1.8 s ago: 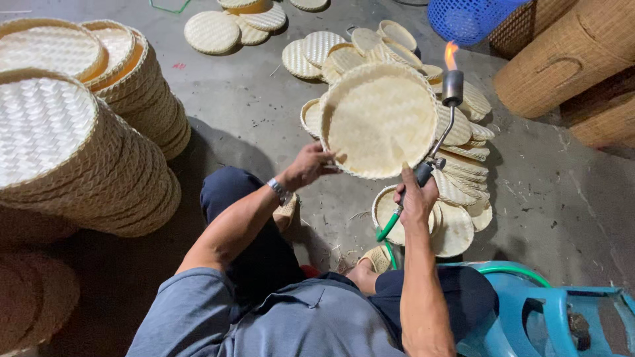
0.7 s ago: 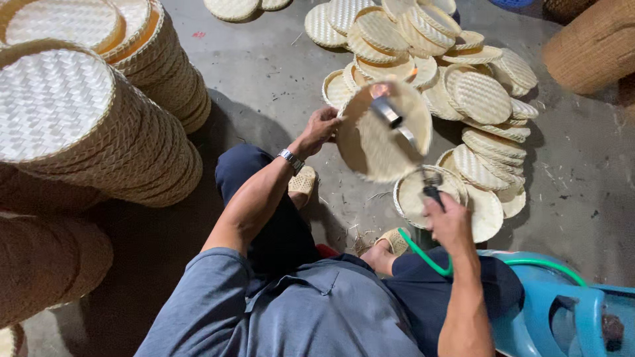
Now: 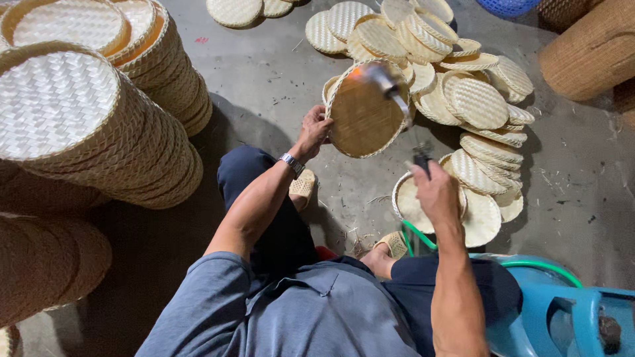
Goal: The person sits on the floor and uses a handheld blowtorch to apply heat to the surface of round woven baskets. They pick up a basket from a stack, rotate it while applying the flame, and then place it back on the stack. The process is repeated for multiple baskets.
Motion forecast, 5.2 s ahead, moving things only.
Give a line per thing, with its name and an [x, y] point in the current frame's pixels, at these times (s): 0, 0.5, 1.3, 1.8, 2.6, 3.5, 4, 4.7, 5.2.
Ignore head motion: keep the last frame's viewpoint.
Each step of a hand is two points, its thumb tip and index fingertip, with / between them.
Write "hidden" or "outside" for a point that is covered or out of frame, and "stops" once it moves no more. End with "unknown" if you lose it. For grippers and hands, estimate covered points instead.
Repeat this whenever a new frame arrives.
gas blowtorch with green hose: [410, 129] [444, 134] [445, 140] [403, 170] [415, 155] [457, 170] [455, 171] [413, 158] [439, 157]
round woven bamboo tray: [367, 109] [365, 104] [363, 86] [352, 71] [363, 76] [334, 137] [364, 163] [351, 112] [356, 111]
left hand: [332, 122]/[333, 112] [327, 117]/[328, 106] [322, 109]/[323, 99] [316, 107]/[313, 96] [322, 110]/[321, 98] [335, 157]/[337, 148] [343, 149]/[341, 142] [335, 109]/[330, 101] [321, 92]/[323, 101]
right hand: [414, 169]/[419, 177] [440, 165]/[437, 176] [441, 177]/[438, 191] [414, 205]/[412, 215] [416, 188]/[414, 198] [448, 208]/[443, 219] [446, 209]/[441, 220] [426, 200]/[420, 206] [437, 204]/[431, 211]

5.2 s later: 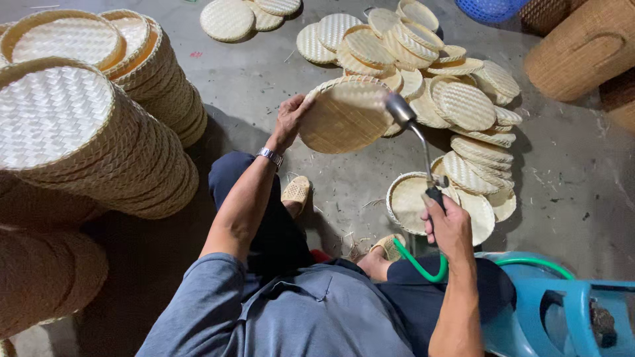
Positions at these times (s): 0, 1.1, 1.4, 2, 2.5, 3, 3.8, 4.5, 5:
gas blowtorch with green hose: [427, 155] [421, 154] [415, 166] [403, 163] [409, 159] [404, 143] [382, 174] [413, 145] [371, 178]
round woven bamboo tray: [345, 115] [343, 97] [339, 85] [340, 89] [343, 97] [348, 115] [317, 79] [342, 126] [307, 135]
left hand: [311, 98]/[313, 107] [289, 94]/[300, 94] [282, 92]/[294, 89] [288, 94]/[297, 94] [291, 91]/[300, 95] [312, 105]/[321, 103] [280, 90]/[288, 85] [320, 110]/[326, 107] [304, 101]/[312, 108]
right hand: [427, 201]/[422, 208] [419, 199]/[416, 212] [414, 210]/[410, 220] [403, 207]/[400, 216] [413, 200]/[411, 209] [407, 188]/[406, 199] [400, 211]/[398, 221] [419, 190]/[414, 193] [394, 208]/[395, 219]

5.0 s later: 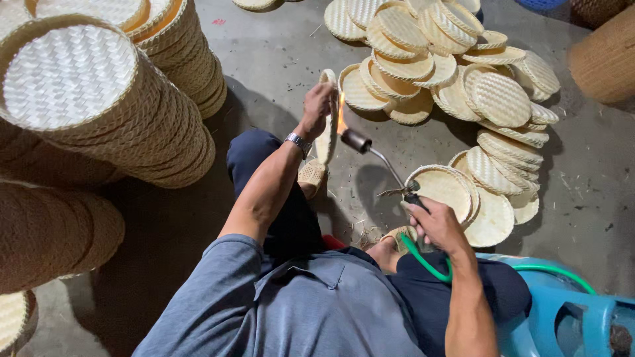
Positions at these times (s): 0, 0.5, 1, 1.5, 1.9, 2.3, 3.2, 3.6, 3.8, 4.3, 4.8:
gas blowtorch with green hose: [391, 170] [456, 140] [449, 141] [451, 135] [474, 127] [538, 144] [569, 158] [568, 158] [570, 155] [561, 141] [524, 133]
round woven bamboo tray: [326, 117] [344, 26] [70, 40] [65, 64] [66, 77] stops
round woven bamboo tray: [438, 197] [438, 197] [438, 197] [438, 197] [438, 197] [438, 197] [438, 197] [423, 195] [401, 179] [358, 147] [362, 148]
small stack of woven trays: hidden hidden hidden hidden hidden hidden [514, 145] [502, 148] [481, 126] [398, 103] [373, 159]
left hand: [327, 81]/[335, 89] [327, 63]/[326, 49] [90, 53]/[101, 69] [92, 102]/[103, 96] [168, 102]/[133, 68] [369, 161]/[370, 143] [414, 190]/[415, 165] [407, 176]/[402, 176] [374, 160]/[372, 161] [322, 155]/[312, 157] [327, 158]/[324, 163]
right hand: [412, 203]/[411, 213] [453, 183]/[450, 193] [444, 173]/[444, 191] [441, 162]/[442, 177] [458, 167]/[456, 176] [511, 185]/[512, 188] [539, 179]/[534, 182] [537, 181]/[533, 184] [538, 178]/[534, 181] [526, 172]/[525, 174] [497, 166]/[494, 174]

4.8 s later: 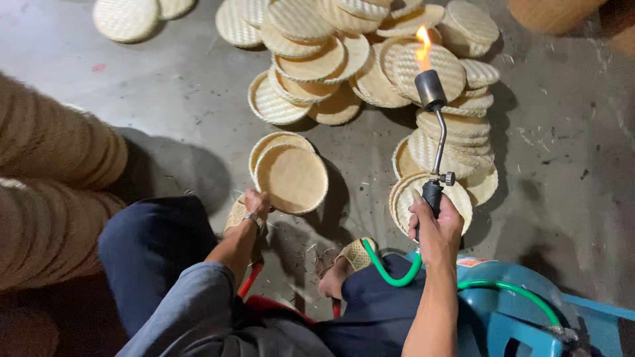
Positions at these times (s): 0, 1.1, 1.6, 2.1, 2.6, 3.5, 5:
gas blowtorch with green hose: [440, 149] [312, 209] [331, 201] [347, 194] [361, 193] [356, 183] [313, 174]
round woven bamboo tray: [291, 178] [161, 127] [180, 125] [206, 126] [236, 137] [246, 157] [247, 149]
left hand: [265, 190]/[265, 195] [180, 133]/[173, 126] [190, 135]/[184, 125] [202, 137]/[197, 125] [214, 138]/[209, 124] [219, 144]/[216, 130] [232, 147]/[228, 137]
right hand: [416, 196]/[416, 204] [325, 258]/[333, 260] [339, 254]/[346, 255] [351, 245]/[357, 247] [363, 244]/[369, 249] [362, 230]/[365, 238] [324, 230]/[326, 230]

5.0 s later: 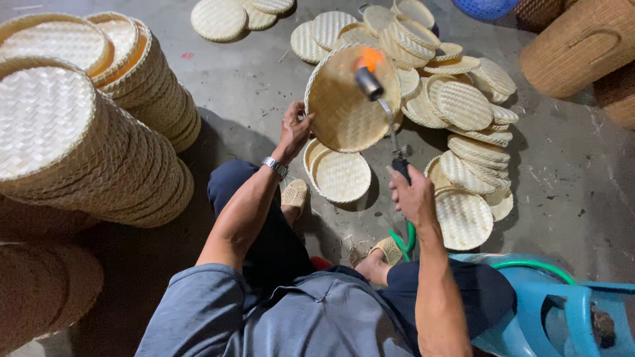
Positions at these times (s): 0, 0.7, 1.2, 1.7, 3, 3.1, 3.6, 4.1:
gas blowtorch with green hose: [392, 129] [473, 143] [466, 153] [395, 172] [408, 164] [418, 160] [428, 162] [417, 175]
round woven bamboo tray: [352, 98] [390, 144] [381, 193] [357, 123] [331, 88] [335, 90] [343, 99] [342, 101]
left hand: [313, 113]/[310, 106] [347, 172]/[339, 153] [352, 148]/[362, 135] [321, 133]/[319, 126] [299, 120]/[296, 112] [300, 120]/[297, 112] [299, 116]/[300, 105] [294, 101]/[298, 94]
right hand: [393, 174]/[391, 178] [422, 179]/[436, 183] [440, 199]/[446, 198] [400, 212]/[403, 224] [414, 197]/[420, 203] [417, 196]/[422, 203] [428, 201]/[428, 210] [424, 205]/[426, 218]

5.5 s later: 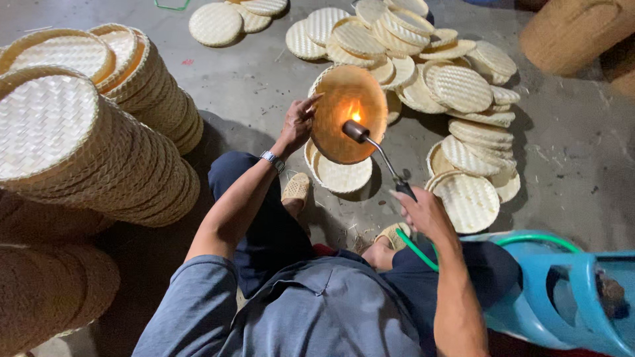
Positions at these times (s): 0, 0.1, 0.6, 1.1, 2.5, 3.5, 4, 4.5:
gas blowtorch with green hose: [385, 159] [390, 152] [421, 163] [394, 154] [374, 154] [409, 150] [410, 150] [420, 144]
round woven bamboo tray: [348, 114] [346, 122] [333, 132] [323, 117] [333, 94] [311, 63] stops
left hand: [311, 114]/[320, 94] [319, 119]/[322, 99] [325, 126]/[321, 123] [309, 106]/[303, 99] [299, 102]/[306, 95] [263, 85]/[272, 71] [261, 77]/[270, 63] [255, 74]/[265, 63]
right hand: [398, 192]/[402, 205] [401, 185]/[403, 196] [424, 196]/[423, 209] [401, 192]/[401, 204] [386, 193]/[391, 206] [414, 192]/[415, 209] [427, 190]/[428, 206] [432, 187]/[430, 200]

